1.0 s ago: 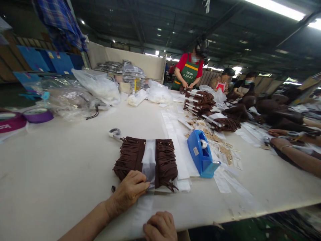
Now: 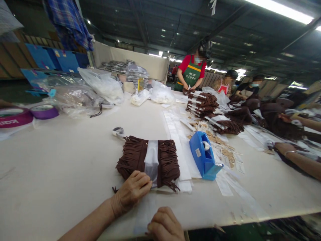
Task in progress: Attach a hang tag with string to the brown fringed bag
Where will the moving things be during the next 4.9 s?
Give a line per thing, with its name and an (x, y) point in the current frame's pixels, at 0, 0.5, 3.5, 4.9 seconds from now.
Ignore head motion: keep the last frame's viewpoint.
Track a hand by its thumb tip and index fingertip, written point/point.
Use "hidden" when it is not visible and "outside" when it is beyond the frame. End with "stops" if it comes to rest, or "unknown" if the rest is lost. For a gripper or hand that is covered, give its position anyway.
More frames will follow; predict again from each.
left hand: (148, 188)/(152, 187) (146, 185)/(150, 179) (146, 185)/(156, 179) (146, 183)/(154, 176)
right hand: (146, 229)/(146, 233) (153, 169)/(153, 174) (210, 187)/(207, 193) (152, 158)/(153, 150)

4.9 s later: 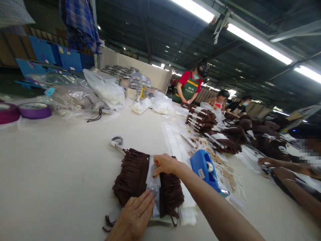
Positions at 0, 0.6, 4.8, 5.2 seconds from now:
hang tag with string: hidden hidden (231, 142) (217, 134)
left hand: (149, 212)/(157, 202) (147, 213)/(151, 212) unknown
right hand: (154, 176)/(156, 166) (152, 214)/(145, 210) (238, 129)/(239, 132) (221, 123)/(220, 125)

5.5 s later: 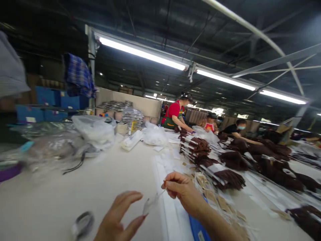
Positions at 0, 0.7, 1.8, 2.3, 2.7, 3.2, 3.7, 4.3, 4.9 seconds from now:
hang tag with string: (149, 204) outside outside outside outside outside hidden hidden hidden
left hand: (140, 217)/(140, 198) (123, 227)/outside (128, 221)/(131, 204) (118, 216)/(116, 217) (103, 225)/(98, 238) (92, 236)/outside outside outside outside
right hand: (166, 186)/(166, 184) (141, 196)/(142, 194) (133, 209)/(133, 206) (111, 234)/(115, 215) (106, 229)/outside outside outside outside outside

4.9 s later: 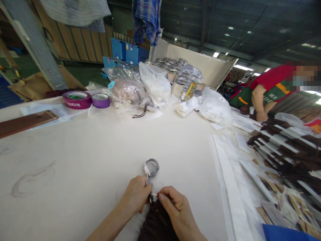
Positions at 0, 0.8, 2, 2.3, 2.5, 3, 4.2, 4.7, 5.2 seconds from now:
brown fringed bag: (156, 226) (150, 224) (153, 225) (154, 225) (153, 225) (152, 228) (153, 229) (154, 228) (154, 235)
left hand: (153, 185)/(150, 194) (151, 180)/(148, 194) (151, 181)/(148, 193) (151, 181)/(148, 193) (151, 182)/(147, 193) (151, 182)/(147, 192) (149, 182)/(148, 195) (149, 182)/(147, 193) (149, 185)/(144, 191)
right hand: (160, 194)/(157, 203) (161, 201)/(157, 205) (158, 198)/(159, 207) (158, 199)/(157, 207) (158, 199)/(156, 206) (157, 198)/(156, 208) (158, 197)/(158, 208) (155, 198)/(154, 210) (151, 204)/(151, 209)

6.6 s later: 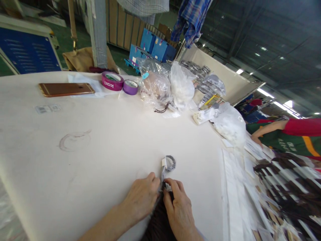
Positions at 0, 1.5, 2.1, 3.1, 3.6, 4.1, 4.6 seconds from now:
brown fringed bag: (160, 226) outside outside hidden hidden (186, 239) (186, 239)
hang tag with string: hidden hidden hidden hidden hidden (187, 194) (178, 189)
left hand: (154, 191)/(158, 188) (147, 190)/(142, 195) (146, 188)/(143, 189) unknown
right hand: (167, 190)/(163, 181) (165, 192)/(159, 194) (164, 192)/(159, 192) unknown

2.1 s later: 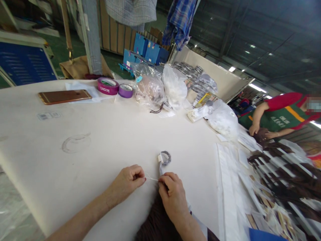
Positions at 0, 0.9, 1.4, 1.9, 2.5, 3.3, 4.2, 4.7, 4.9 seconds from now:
brown fringed bag: (168, 228) hidden hidden (185, 224) stops
hang tag with string: hidden hidden hidden (183, 183) (174, 180) (183, 188) (158, 202) (158, 187) (158, 181)

